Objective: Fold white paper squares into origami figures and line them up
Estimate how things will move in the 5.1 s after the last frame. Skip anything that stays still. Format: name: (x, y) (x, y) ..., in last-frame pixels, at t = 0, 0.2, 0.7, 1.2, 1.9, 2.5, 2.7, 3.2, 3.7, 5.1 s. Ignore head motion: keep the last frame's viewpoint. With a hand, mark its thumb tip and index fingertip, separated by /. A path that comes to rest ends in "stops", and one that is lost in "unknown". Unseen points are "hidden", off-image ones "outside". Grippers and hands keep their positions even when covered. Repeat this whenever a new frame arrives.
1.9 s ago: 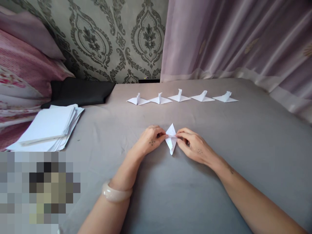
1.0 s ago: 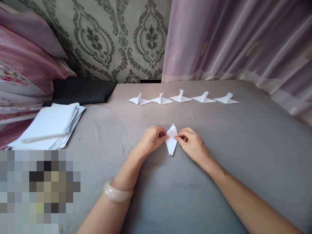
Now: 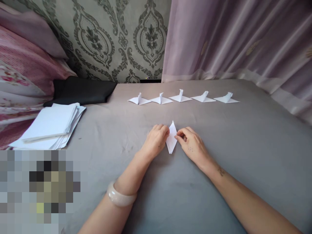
white folded paper crane: (172, 138) (172, 137) (173, 136) (170, 139) (176, 130) (183, 136) (183, 136) (183, 138) (179, 137) (178, 141)
left hand: (167, 134)/(168, 135) (169, 138)/(172, 139) (166, 144)/(172, 144) (166, 137)/(168, 134) (173, 134)/(174, 131) (181, 142)/(178, 133) (181, 141)/(179, 134) (182, 143)/(180, 137) (182, 140)/(178, 137) (182, 140)/(177, 138)
right hand: (177, 136)/(177, 137) (179, 140)/(173, 138) (183, 144)/(177, 142) (182, 138)/(173, 133) (181, 140)/(178, 129) (186, 133)/(179, 132) (186, 133)/(181, 134) (187, 134)/(181, 135) (184, 134)/(178, 136) (177, 138)/(177, 136)

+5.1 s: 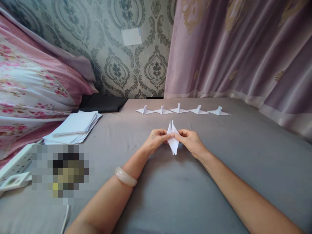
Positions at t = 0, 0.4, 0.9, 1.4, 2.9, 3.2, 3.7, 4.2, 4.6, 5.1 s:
white folded paper crane: (173, 138) (168, 133) (169, 130) (175, 130) (178, 143) (178, 144) (169, 133) (171, 137) (170, 142) (169, 142)
left hand: (176, 135)/(173, 136) (170, 128)/(169, 131) (170, 126)/(170, 130) (178, 132)/(179, 129) (181, 136)/(183, 141) (180, 137)/(182, 144) (170, 127)/(171, 130) (172, 131)/(172, 135) (169, 136)/(169, 132) (165, 142)/(167, 141)
right hand: (172, 134)/(173, 135) (169, 136)/(168, 141) (166, 138)/(166, 143) (180, 126)/(181, 127) (178, 130)/(178, 134) (178, 128)/(178, 133) (176, 126)/(172, 133) (177, 131)/(174, 131) (175, 143)/(170, 139) (175, 143)/(171, 143)

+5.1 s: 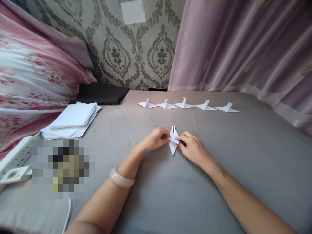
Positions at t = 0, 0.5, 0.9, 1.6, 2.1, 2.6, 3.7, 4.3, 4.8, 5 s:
white folded paper crane: (173, 141) (173, 140) (173, 140) (174, 139) (175, 137) (176, 136) (180, 130) (177, 144) stops
left hand: (168, 141)/(170, 139) (169, 137)/(167, 140) (169, 137)/(167, 139) (168, 143)/(170, 146) (181, 147)/(173, 140) (174, 141)/(172, 140) (179, 133)/(179, 132) (172, 141)/(174, 136) (171, 148)/(175, 144) (172, 149)/(174, 145)
right hand: (179, 142)/(174, 141) (180, 138)/(178, 141) (178, 137)/(179, 141) (181, 144)/(176, 145) (187, 141)/(180, 140) (185, 139)/(181, 134) (184, 129)/(181, 131) (180, 140)/(181, 138) (184, 147)/(181, 143) (183, 144)/(181, 145)

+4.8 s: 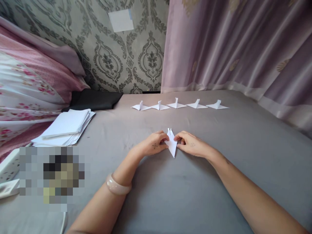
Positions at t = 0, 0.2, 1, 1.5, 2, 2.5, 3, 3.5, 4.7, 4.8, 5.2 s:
white folded paper crane: (171, 143) (171, 141) (171, 137) (170, 137) (170, 136) (169, 136) (171, 136) (171, 142) stops
left hand: (165, 147)/(169, 143) (166, 148)/(168, 143) (166, 140)/(165, 144) (166, 140)/(164, 141) (163, 149)/(167, 149) (162, 146)/(165, 149) (160, 142)/(165, 141) (170, 150)/(168, 139) (170, 142)/(170, 143) stops
right hand: (178, 145)/(175, 142) (177, 142)/(175, 143) (175, 139)/(176, 143) (175, 139)/(177, 142) (177, 148)/(170, 147) (180, 145)/(170, 146) (183, 144)/(174, 140) (183, 150)/(172, 150) (178, 143)/(173, 142) (183, 142)/(172, 136) (183, 133)/(174, 126)

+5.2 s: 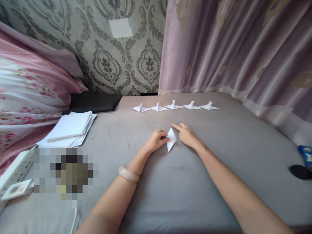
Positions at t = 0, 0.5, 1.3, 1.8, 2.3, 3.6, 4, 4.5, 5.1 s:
left hand: (169, 139)/(169, 139) (173, 136)/(172, 133) (173, 134)/(174, 136) (174, 136)/(175, 136) stops
right hand: (181, 131)/(172, 125) (180, 137)/(177, 136) (174, 134)/(173, 135) (175, 133)/(175, 136) (173, 133)/(174, 136) (174, 136)/(176, 138) (174, 135)/(177, 138) (175, 135)/(176, 137) (178, 136)/(178, 136)

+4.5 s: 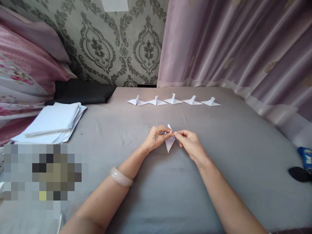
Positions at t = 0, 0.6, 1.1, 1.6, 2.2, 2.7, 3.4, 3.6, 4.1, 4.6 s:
white folded paper crane: (170, 138) (170, 139) (171, 139) (172, 135) (171, 131) (168, 137) stops
left hand: (176, 134)/(173, 135) (176, 134)/(173, 135) (177, 134)/(174, 136) (167, 136)/(166, 137) (166, 135)/(169, 131) (169, 136)/(171, 132) stops
right hand: (174, 133)/(175, 136) (178, 135)/(178, 134) (176, 135)/(174, 135) (181, 131)/(176, 130) (172, 135)/(171, 134) (171, 135)/(169, 135) (171, 134)/(172, 134) (171, 133)/(171, 134) (169, 128)/(170, 136) (172, 132)/(172, 134)

